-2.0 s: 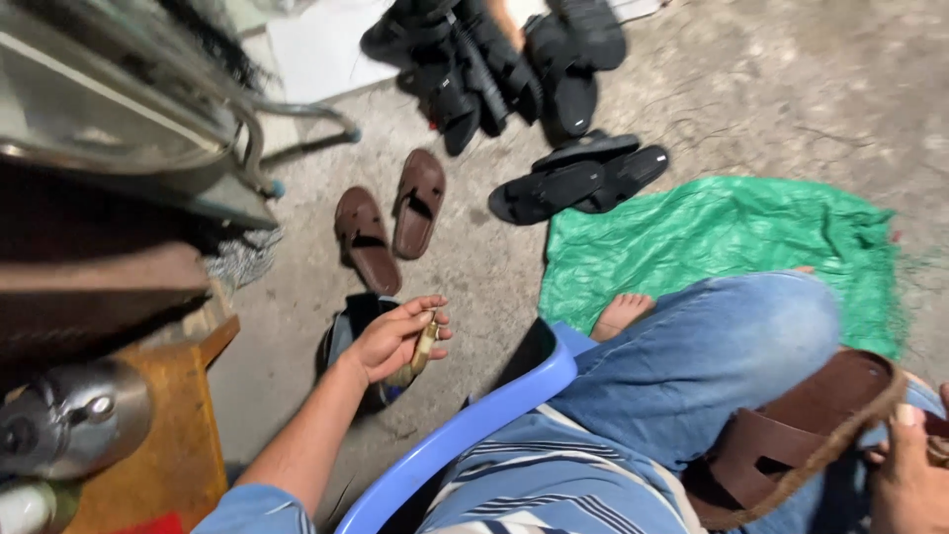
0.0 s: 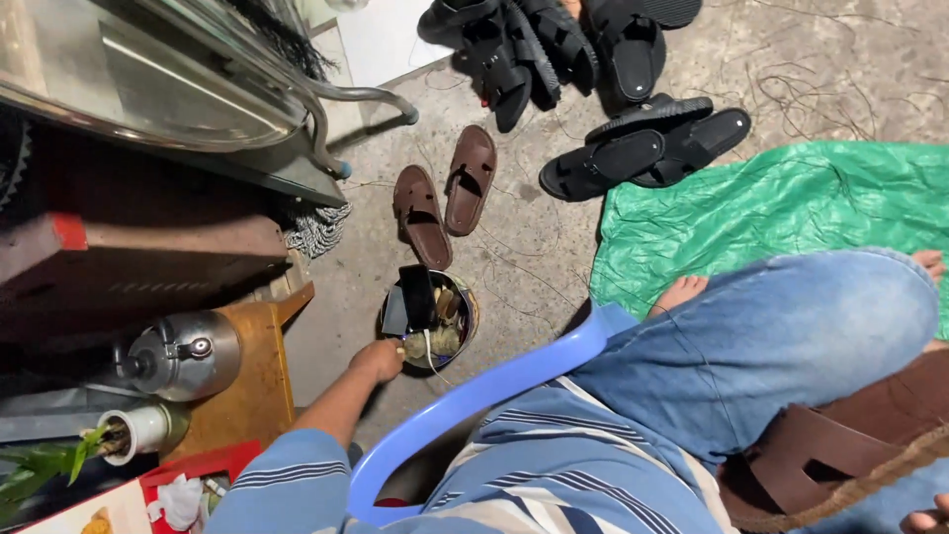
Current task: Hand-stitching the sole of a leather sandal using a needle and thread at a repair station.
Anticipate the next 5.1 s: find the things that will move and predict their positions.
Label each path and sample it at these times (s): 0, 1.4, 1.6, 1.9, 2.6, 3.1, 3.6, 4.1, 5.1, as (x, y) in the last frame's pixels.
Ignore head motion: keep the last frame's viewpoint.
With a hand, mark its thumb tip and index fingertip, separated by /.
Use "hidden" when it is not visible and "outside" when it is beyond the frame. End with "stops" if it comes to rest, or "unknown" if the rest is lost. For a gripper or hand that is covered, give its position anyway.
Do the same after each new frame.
brown leather sandal: hidden hidden (895, 388) outside (936, 482) outside outside (922, 461) (922, 459)
left hand: (402, 353)/(402, 345) (786, 347)/(800, 327) outside outside (921, 483)/(917, 458) (865, 484)/(930, 459) (865, 477)/(908, 447) (847, 496)/(816, 507) (854, 497)/(820, 501)

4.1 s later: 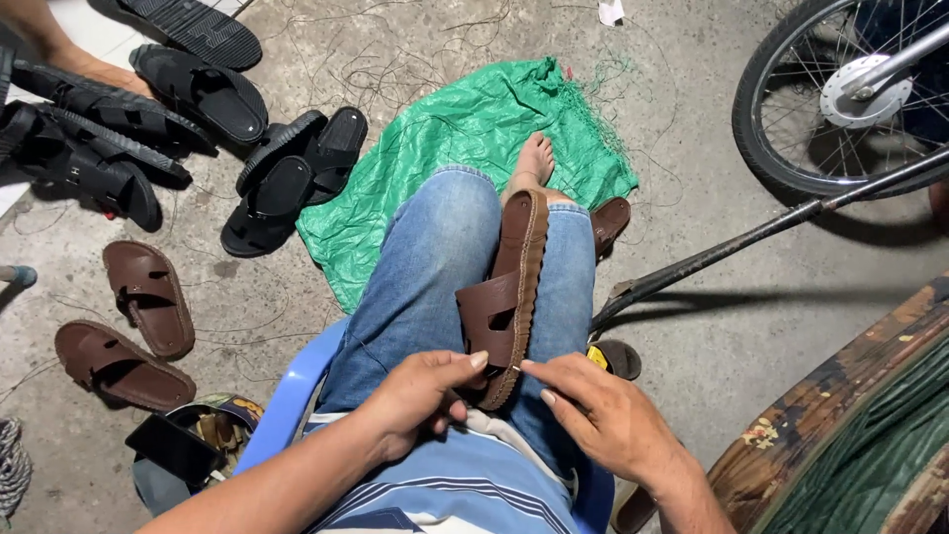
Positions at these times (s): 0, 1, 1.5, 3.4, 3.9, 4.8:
wooden-handled stitching awl: (560, 389) (565, 384) (564, 384) hidden (552, 369) hidden
left hand: (484, 357)/(482, 377) (495, 351)/(485, 370) (496, 351)/(484, 374) (470, 410)/(480, 403) (480, 381)/(487, 378) (496, 378)/(515, 339)
right hand: (550, 395)/(522, 365) (555, 389)/(531, 359) (554, 387)/(534, 362) (547, 359)/(534, 347) (543, 381)/(517, 351) (618, 388)/(573, 339)

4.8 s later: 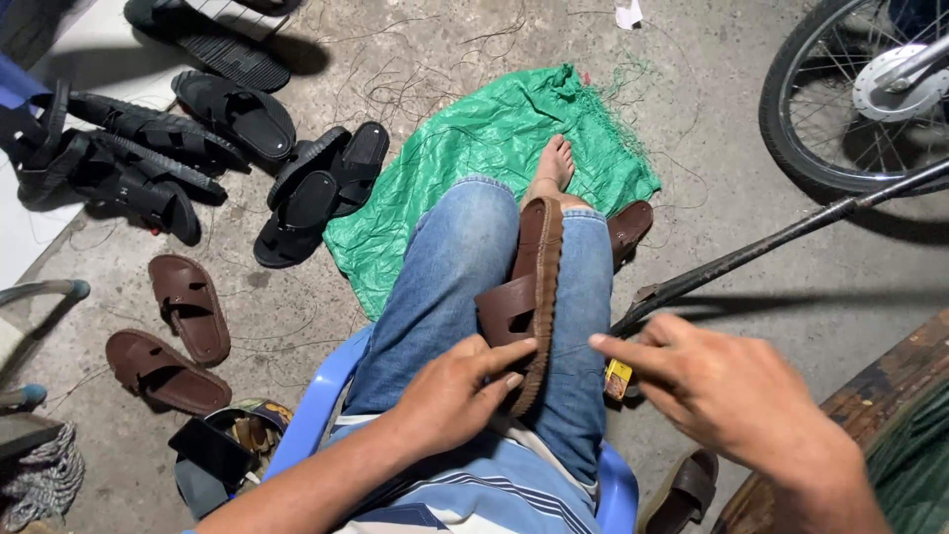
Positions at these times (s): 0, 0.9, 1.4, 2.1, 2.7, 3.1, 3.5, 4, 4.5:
wooden-handled stitching awl: hidden (556, 380) (567, 380) (584, 378) (590, 381) (583, 394) (634, 397) (584, 383) (583, 385)
left hand: (516, 382)/(534, 343) (521, 405)/(527, 392) (501, 408)/(518, 395) (488, 396)/(489, 391) (511, 396)/(499, 389) (493, 381)/(508, 377) (389, 347)/(357, 354) (524, 404)/(531, 323) (525, 402)/(536, 322)
right hand: (639, 391)/(592, 342) (546, 386)/(547, 382) (940, 353)/(909, 329) (565, 377)/(566, 372) (561, 373)/(560, 367) (559, 396)/(554, 388) (624, 409)/(595, 376) (582, 393)/(554, 368) (584, 390)/(551, 365)

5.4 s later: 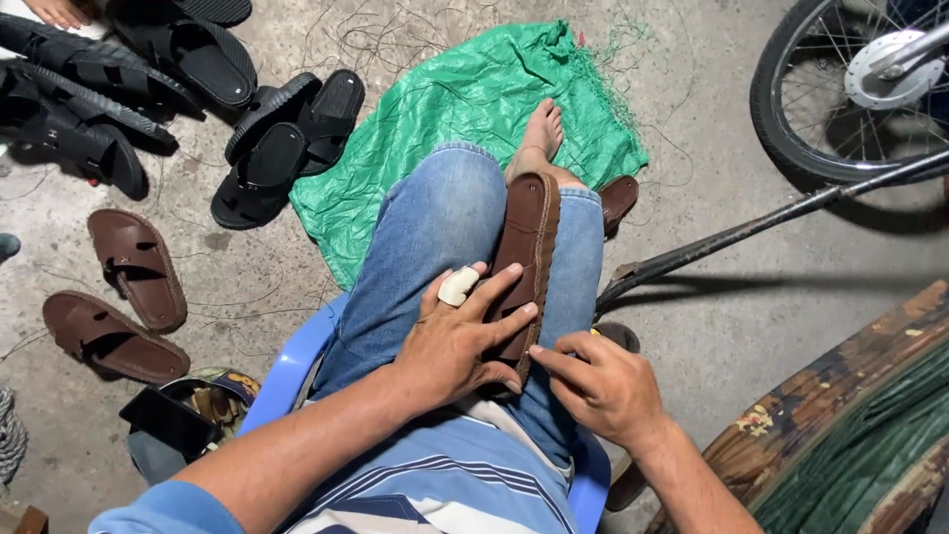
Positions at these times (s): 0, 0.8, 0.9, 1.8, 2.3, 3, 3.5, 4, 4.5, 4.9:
wooden-handled stitching awl: hidden hidden hidden hidden hidden (602, 367) (574, 388) (578, 363) (591, 370) (572, 351)
left hand: (519, 392)/(534, 309) (466, 410)/(467, 408) (484, 419)/(486, 418) (508, 361)/(479, 342) (489, 368)/(503, 326) (524, 361)/(525, 353) (522, 372)/(527, 360) (492, 379)/(509, 370) (469, 375)/(464, 361) (474, 440)/(500, 475)
right hand: (555, 366)/(535, 350) (559, 374)/(538, 344) (557, 367)/(538, 344) (546, 359)/(542, 353) (550, 370)/(529, 340) (555, 376)/(548, 323) (539, 380)/(548, 386) (545, 368)/(549, 373) (581, 360)/(576, 327) (539, 351)/(535, 347)

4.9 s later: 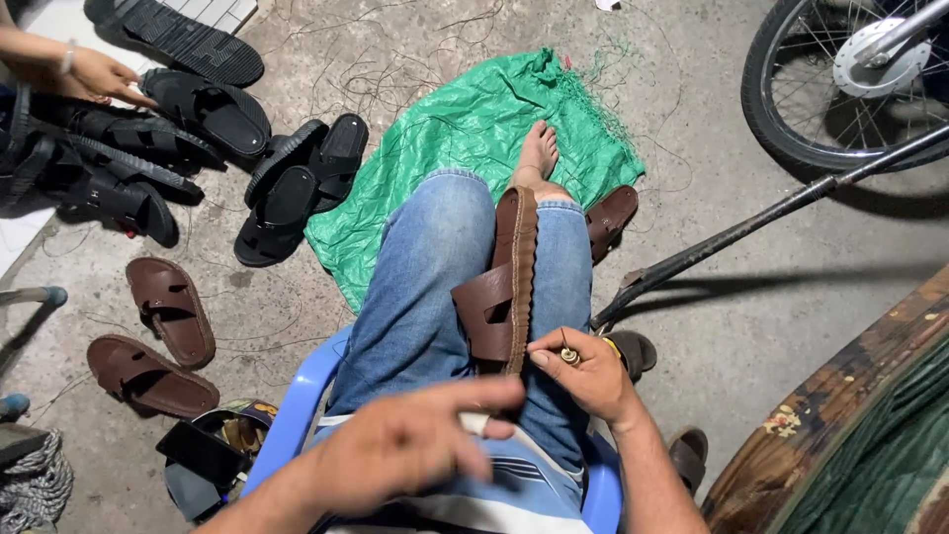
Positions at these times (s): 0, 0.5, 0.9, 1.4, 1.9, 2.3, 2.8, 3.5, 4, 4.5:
wooden-handled stitching awl: (569, 356) (565, 370) (600, 366) (563, 377) (558, 373) hidden hidden hidden hidden (575, 349)
left hand: (459, 431)/(491, 467) (481, 378)/(491, 369) (361, 341)/(351, 343) (502, 345)/(499, 332) (507, 342)/(498, 337) (520, 340)/(504, 341) (479, 369)/(481, 351) (478, 375)/(472, 359) (489, 375)/(493, 332) (518, 364)/(518, 341)
right hand: (537, 358)/(534, 355) (524, 369)/(519, 362) (595, 370)/(572, 333) (558, 381)/(523, 357) (560, 377)/(520, 358) (545, 392)/(528, 355) (543, 371)/(525, 352) (533, 358)/(514, 348) (540, 367)/(512, 350) (571, 374)/(540, 318)

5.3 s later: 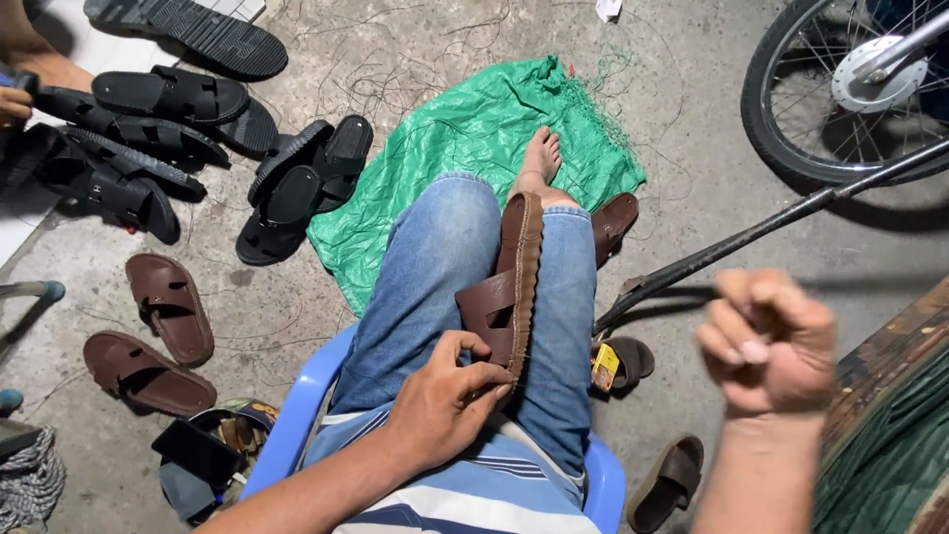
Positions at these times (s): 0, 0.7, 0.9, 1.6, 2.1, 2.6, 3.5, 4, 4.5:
wooden-handled stitching awl: (741, 363) (892, 374) (662, 350) (572, 373) (596, 389) (566, 376) (571, 374) hidden hidden
left hand: (504, 391)/(508, 381) (494, 393)/(499, 372) (475, 384)/(472, 357) (493, 384)/(485, 391) (405, 373)/(429, 376) (506, 392)/(500, 320) (520, 396)/(522, 321) (526, 393)/(527, 325) (505, 392)/(508, 327)
right hand: (726, 297)/(744, 328) (904, 318)/(904, 307) (662, 358)/(650, 306) (540, 373)/(532, 369) (577, 391)/(565, 359) (563, 384)/(532, 361) (571, 380)/(538, 358) (555, 376)/(539, 356) (548, 372)/(537, 353)

